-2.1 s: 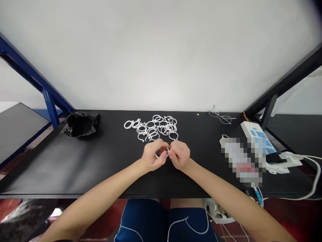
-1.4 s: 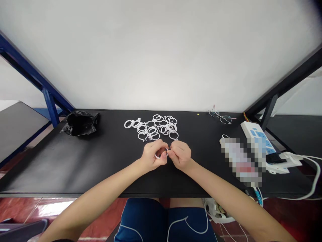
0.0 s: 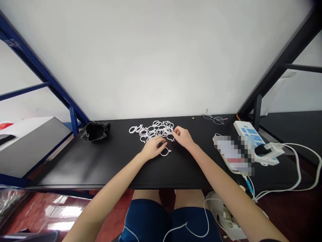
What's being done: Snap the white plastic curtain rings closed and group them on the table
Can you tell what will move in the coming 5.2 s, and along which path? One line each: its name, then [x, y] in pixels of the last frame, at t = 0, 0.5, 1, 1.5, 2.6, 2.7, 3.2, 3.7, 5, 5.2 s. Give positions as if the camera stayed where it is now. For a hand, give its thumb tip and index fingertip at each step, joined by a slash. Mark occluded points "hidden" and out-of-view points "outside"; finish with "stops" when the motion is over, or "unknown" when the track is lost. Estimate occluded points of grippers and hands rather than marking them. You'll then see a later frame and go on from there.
white plastic curtain ring: [171, 137] [171, 138] [163, 136] [159, 135] [154, 141] [154, 141] [154, 141] [157, 143] [163, 147] [163, 147]
left hand: [166, 143]/[166, 143] [165, 142]/[165, 144] [164, 136]/[164, 132] [163, 138]/[163, 131] [156, 142]/[159, 142] [155, 142]/[158, 142] [155, 141]/[158, 143] [157, 141]/[162, 142] [157, 138]/[162, 139] [157, 138]/[161, 140]
right hand: [174, 132]/[176, 134] [173, 143]/[174, 143] [162, 141]/[163, 141] [164, 136]/[165, 135] [159, 144]/[159, 142] [159, 144]/[159, 142] [159, 144]/[159, 143] [173, 125]/[166, 132] [171, 135]/[169, 134] [171, 134]/[169, 134]

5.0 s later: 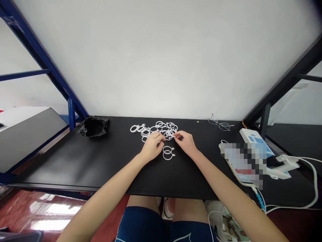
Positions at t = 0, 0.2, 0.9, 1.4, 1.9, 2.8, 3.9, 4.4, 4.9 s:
white plastic curtain ring: hidden hidden hidden hidden hidden [180, 126] [163, 136] [148, 132] hidden
left hand: [161, 140]/[166, 141] [161, 140]/[165, 142] [161, 140]/[165, 142] [161, 140]/[165, 143] [161, 140]/[165, 143] [161, 141]/[165, 145] [159, 137]/[157, 142] [149, 131]/[147, 136] [165, 140]/[163, 131]
right hand: [175, 137]/[173, 136] [176, 137]/[173, 137] [174, 136]/[174, 137] [173, 136]/[173, 137] [173, 135]/[174, 136] [182, 126]/[181, 128] [173, 132]/[170, 135] [179, 127]/[175, 130] [171, 136]/[169, 138]

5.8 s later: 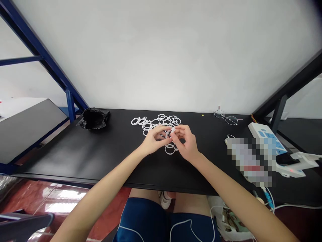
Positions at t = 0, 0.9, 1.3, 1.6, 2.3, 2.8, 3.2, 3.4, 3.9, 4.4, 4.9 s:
white plastic curtain ring: [170, 132] [164, 131] [164, 131] [165, 130] [166, 133] [168, 140] [168, 140] [168, 141] [169, 142] stops
left hand: [171, 140]/[173, 130] [165, 132]/[164, 127] [165, 132]/[165, 128] [166, 130]/[166, 128] [169, 133]/[169, 131] [172, 146]/[171, 141] [170, 145]/[170, 139] [171, 145]/[171, 140] [166, 157]/[172, 144] [168, 150]/[171, 141] [169, 149]/[171, 144]
right hand: [173, 135]/[175, 129] [173, 130]/[171, 133] [172, 131]/[171, 134] [173, 130]/[172, 132] [173, 130]/[174, 131] [172, 139]/[171, 139] [171, 142]/[170, 139] [172, 144]/[170, 140] [173, 149]/[171, 146] [173, 147]/[173, 145] [172, 152]/[173, 149]

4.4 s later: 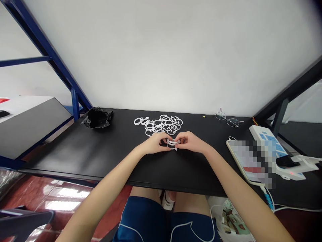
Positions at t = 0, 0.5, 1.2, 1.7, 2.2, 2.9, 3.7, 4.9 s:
white plastic curtain ring: [171, 145] [172, 145] [182, 140] [189, 133] [191, 134] hidden hidden [194, 135]
white plastic curtain ring: [172, 143] [172, 144] [182, 139] [189, 132] [191, 133] hidden hidden [192, 133]
white plastic curtain ring: [172, 141] [172, 142] [182, 137] [189, 130] [190, 132] [189, 132] [186, 130] [186, 131]
white plastic curtain ring: hidden hidden hidden hidden hidden [167, 135] [163, 129] [162, 129]
left hand: [170, 150]/[173, 142] [171, 149]/[173, 144] [172, 148]/[174, 139] [169, 137]/[171, 136] [170, 140]/[173, 139] [168, 139]/[170, 140] [167, 129]/[164, 128] [163, 126]/[161, 124]
right hand: [175, 147]/[175, 145] [173, 152]/[175, 149] [182, 145]/[187, 144] [186, 135]/[191, 135] [189, 135]/[191, 137] [188, 130]/[191, 134] [184, 128]/[185, 131] [173, 136]/[169, 132]

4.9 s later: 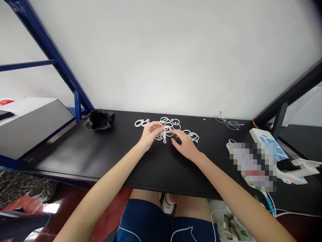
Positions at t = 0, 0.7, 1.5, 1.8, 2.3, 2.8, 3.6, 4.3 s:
white plastic curtain ring: [163, 131] [167, 140] [161, 135] [160, 135] [159, 134] [158, 134] [164, 139] [168, 132]
white plastic curtain ring: [164, 136] [170, 135] [176, 138] [171, 146] [169, 145] [166, 139] stops
left hand: [164, 128]/[162, 126] [165, 131]/[164, 127] [164, 128]/[163, 125] [161, 126]/[162, 124] [158, 124]/[159, 123] [157, 124]/[157, 128] [161, 128]/[158, 133] [167, 131]/[167, 123]
right hand: [173, 139]/[169, 134] [167, 144]/[166, 139] [174, 136]/[174, 133] [170, 140]/[178, 140] [174, 146]/[172, 143] [170, 143]/[172, 143] [168, 146]/[169, 144] [170, 138]/[172, 139]

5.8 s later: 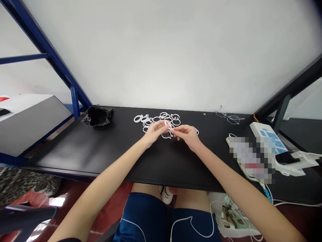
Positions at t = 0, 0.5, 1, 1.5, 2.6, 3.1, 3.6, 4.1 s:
white plastic curtain ring: [168, 126] [168, 126] [168, 126] [168, 125] [179, 123] [190, 122] stops
left hand: [168, 126]/[171, 123] [168, 125]/[171, 124] [169, 126]/[171, 124] [168, 126]/[171, 124] [170, 133]/[167, 130] [168, 134]/[165, 134] [168, 137]/[167, 137] [165, 137]/[167, 137]
right hand: [172, 132]/[173, 130] [172, 133]/[173, 131] [172, 133]/[173, 132] [172, 133]/[173, 131] [184, 121]/[186, 121] [194, 121]/[195, 121] [196, 123]/[196, 121] [197, 126]/[196, 125]

